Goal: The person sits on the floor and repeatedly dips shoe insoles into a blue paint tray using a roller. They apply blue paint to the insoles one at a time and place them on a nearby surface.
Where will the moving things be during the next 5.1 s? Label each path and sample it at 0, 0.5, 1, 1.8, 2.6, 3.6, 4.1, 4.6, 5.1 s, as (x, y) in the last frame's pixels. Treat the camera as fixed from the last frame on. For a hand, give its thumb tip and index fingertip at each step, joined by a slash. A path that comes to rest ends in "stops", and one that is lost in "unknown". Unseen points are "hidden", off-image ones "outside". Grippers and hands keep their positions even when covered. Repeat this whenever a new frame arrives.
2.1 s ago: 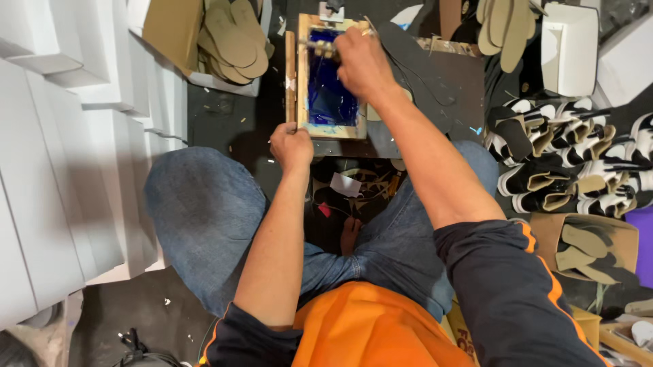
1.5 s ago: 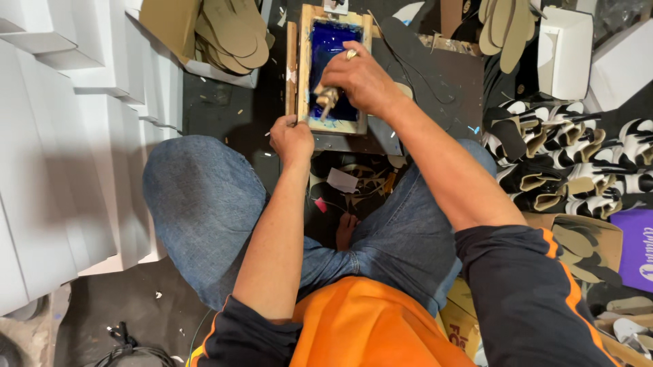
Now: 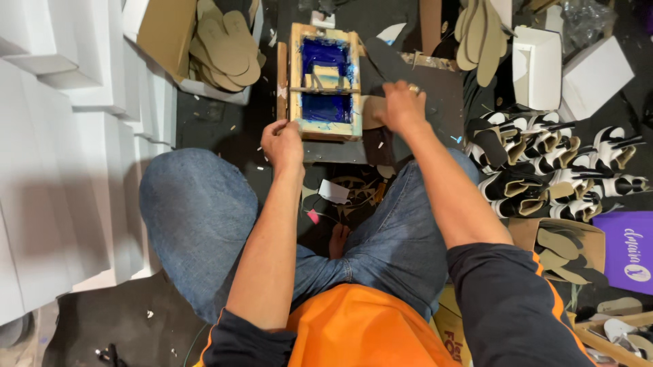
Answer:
wooden screen printing frame with blue ink: (325, 83) (326, 81) (325, 84) (324, 83) (324, 84) (325, 81) (329, 77) (334, 71) (335, 71)
tan insole with black underside: (371, 110) (384, 102) (377, 101) (368, 56) (203, 41) stops
tan insole with black underside: hidden hidden hidden hidden (422, 110) (409, 97) (409, 96) (393, 113) (395, 111)
left hand: (295, 123)/(287, 121) (294, 120)/(286, 120) (293, 122)/(284, 122) (293, 121)/(289, 120) (291, 125)/(284, 121) (290, 123)/(282, 121) (289, 114)/(290, 114) (295, 105)/(288, 104) (296, 104)/(290, 105)
right hand: (378, 117)/(385, 90) (429, 113)/(431, 106) (402, 116)/(409, 101) (416, 91)/(415, 83) (427, 108)/(435, 95) (424, 92)/(438, 77) (432, 87)/(432, 80) (387, 108)/(392, 104) (386, 105)/(392, 102)

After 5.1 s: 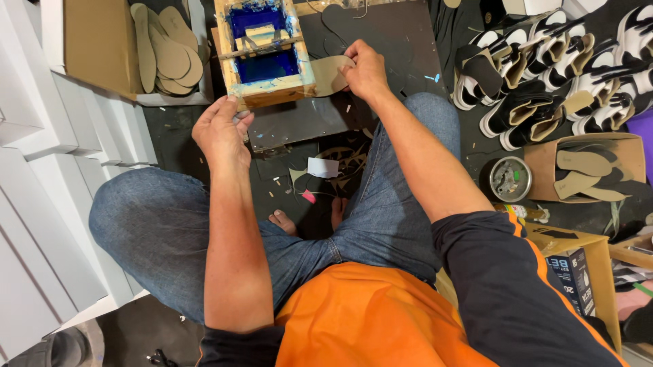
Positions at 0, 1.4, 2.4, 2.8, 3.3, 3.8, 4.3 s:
wooden screen printing frame with blue ink: (263, 47) (268, 64) (272, 66) (273, 64) (267, 66) stops
small wooden squeegee: (261, 41) (266, 66) (264, 87) (279, 83) (253, 61) (261, 57) (261, 57)
tan insole with black underside: (326, 76) hidden (287, 90) (287, 90) (312, 83) (326, 79) (355, 59)
left hand: (232, 96)/(230, 98) (252, 118)/(248, 120) (255, 121)/(255, 123) (256, 120)/(252, 123) (254, 123)/(248, 123) (247, 110)/(240, 112) (248, 112)/(241, 115)
right hand: (341, 66)/(346, 61) (284, 79)/(272, 51) (270, 77)/(255, 92) (277, 75)/(290, 89) (282, 49)/(253, 42) (337, 91)/(333, 57) (393, 65)/(389, 56)

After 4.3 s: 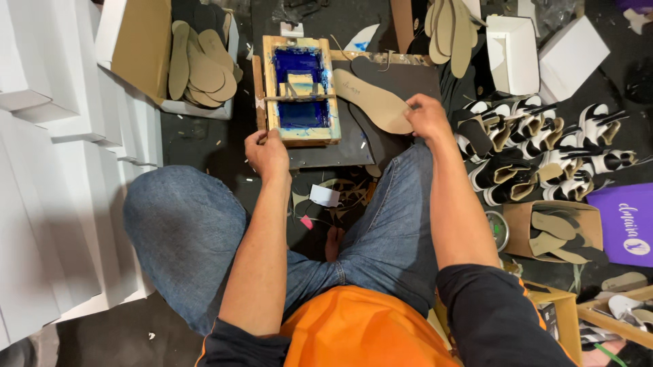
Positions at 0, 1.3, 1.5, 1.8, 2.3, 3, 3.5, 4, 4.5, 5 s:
tan insole with black underside: (373, 102) (203, 85) stops
tan insole with black underside: hidden (391, 129) (389, 125) (385, 128) (352, 94) (364, 113) (350, 113) stops
left hand: (274, 130)/(266, 131) (273, 133)/(263, 131) (272, 131)/(262, 130) (272, 132)/(262, 129) (268, 118)/(266, 118) stops
right hand: (406, 113)/(403, 105) (390, 125)/(404, 96) (396, 110)/(408, 101) (389, 131)/(406, 106) (380, 125)/(364, 124) (406, 123)/(387, 116) (371, 107)/(381, 102) (362, 102)/(367, 89) (363, 102)/(362, 88) (363, 101)/(362, 86)

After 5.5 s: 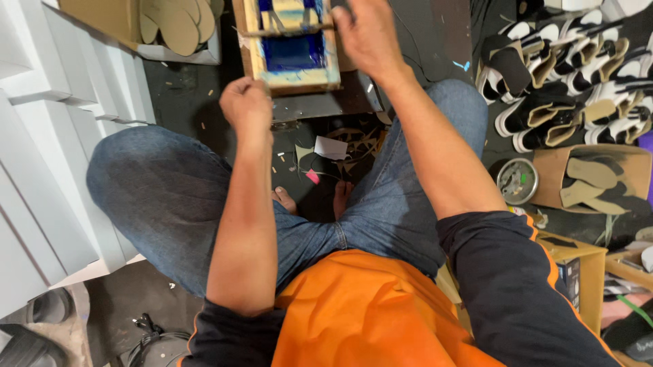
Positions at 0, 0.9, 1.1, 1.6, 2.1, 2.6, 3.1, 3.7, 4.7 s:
wooden screen printing frame with blue ink: (291, 33) (296, 32) (295, 35) (292, 32) (290, 27) (290, 18) stops
small wooden squeegee: (290, 20) (300, 49) (293, 54) (268, 48) (274, 14) (287, 7) stops
tan insole with black underside: (348, 51) (346, 66) (346, 66) (346, 66) (350, 56) (354, 48) (375, 26) outside (156, 15)
left hand: (260, 83)/(260, 78) (273, 97)/(266, 91) (271, 97)/(267, 91) (269, 94)/(267, 89) (268, 96)/(273, 94) (264, 80)/(257, 76) (262, 80)/(252, 79) (262, 83)/(256, 82) (261, 78)/(254, 73)
right hand: (323, 20)/(316, 2) (314, 45)/(308, 59) (307, 43)/(304, 57) (280, 18)/(285, 36) (303, 22)/outside (357, 52)/(371, 17) (424, 37)/(423, 29) (455, 19)/(454, 11) (400, 40)/(410, 26)

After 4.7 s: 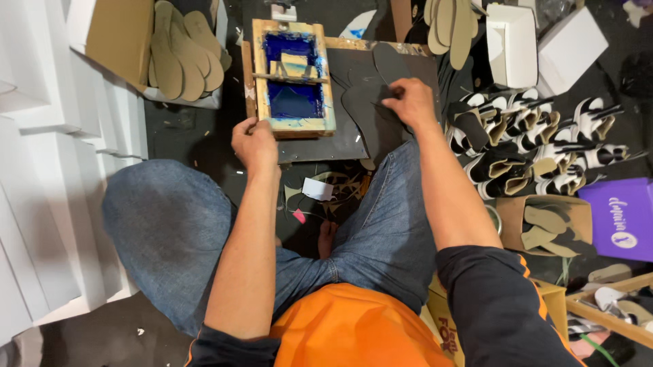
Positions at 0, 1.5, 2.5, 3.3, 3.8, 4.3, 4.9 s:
small wooden squeegee: (293, 69) (293, 69) hidden (293, 75) (293, 101) (307, 101) (285, 69)
tan insole with black underside: (388, 114) (366, 102) (348, 102) stops
left hand: (264, 122)/(257, 118) (262, 98)/(262, 102) (260, 99)/(259, 102) (270, 137)/(268, 134) stops
right hand: (383, 99)/(391, 88) (384, 102)/(383, 90) (354, 94)/(354, 79) (299, 83)/(288, 64) (294, 87)/(284, 99) (301, 95)/(307, 108) (314, 71)/(292, 59)

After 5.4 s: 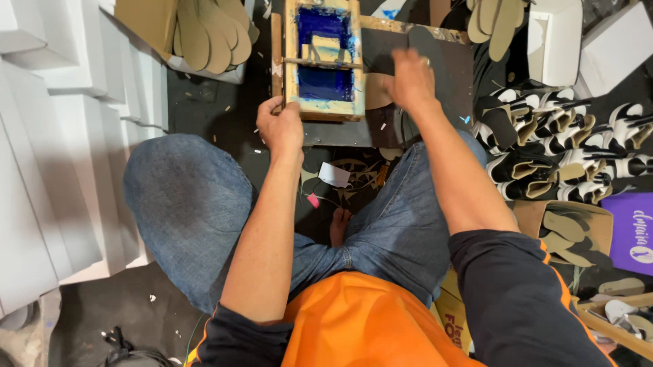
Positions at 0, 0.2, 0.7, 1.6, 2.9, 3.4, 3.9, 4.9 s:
tan insole with black underside: (377, 91) (380, 93) (412, 76) (244, 22) stops
tan insole with black underside: (428, 56) (428, 56) (428, 56) hidden (410, 86) (395, 93) (388, 83) (375, 93)
left hand: (294, 105)/(283, 98) (294, 106)/(283, 98) (290, 109)/(280, 103) (292, 111)/(280, 106) (287, 95)/(284, 92) (292, 90)/(285, 86) (295, 87)/(284, 81) (293, 85)/(285, 81)
right hand: (380, 80)/(391, 53) (381, 98)/(395, 71) (453, 87)/(451, 78) (362, 55)/(359, 45) (404, 98)/(413, 110) (422, 91)/(442, 70) (412, 84)/(415, 82) (390, 90)/(394, 92)

